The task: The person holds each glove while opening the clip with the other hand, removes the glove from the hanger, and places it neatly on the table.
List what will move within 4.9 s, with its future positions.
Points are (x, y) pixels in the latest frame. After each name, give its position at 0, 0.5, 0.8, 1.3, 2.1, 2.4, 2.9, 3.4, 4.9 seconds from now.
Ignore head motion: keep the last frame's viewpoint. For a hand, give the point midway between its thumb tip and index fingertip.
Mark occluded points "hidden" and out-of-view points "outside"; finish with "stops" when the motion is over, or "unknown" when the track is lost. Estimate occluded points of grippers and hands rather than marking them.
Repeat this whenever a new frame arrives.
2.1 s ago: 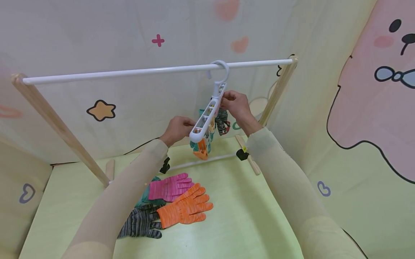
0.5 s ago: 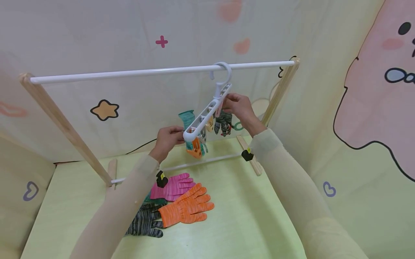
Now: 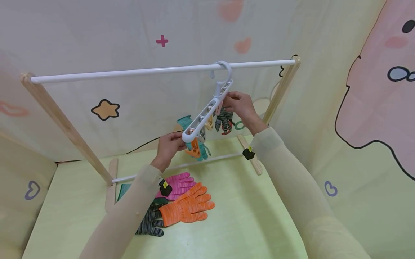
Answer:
green knit glove: (196, 142) (199, 148) (198, 150) (197, 157) (205, 163) (205, 166) (207, 170) (208, 173) (210, 174)
left hand: (190, 136) (190, 142) (190, 144) (190, 149) (200, 158) (200, 162) (203, 167) (207, 170) (212, 172)

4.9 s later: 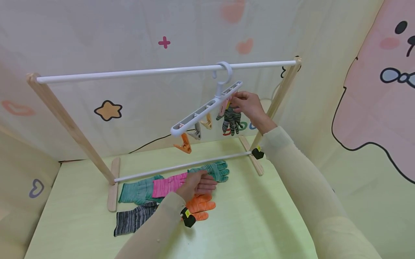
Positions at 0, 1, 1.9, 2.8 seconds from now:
left hand: (213, 171) (199, 137) (193, 124) (196, 115)
right hand: (232, 99) (234, 98) (245, 95) (244, 94)

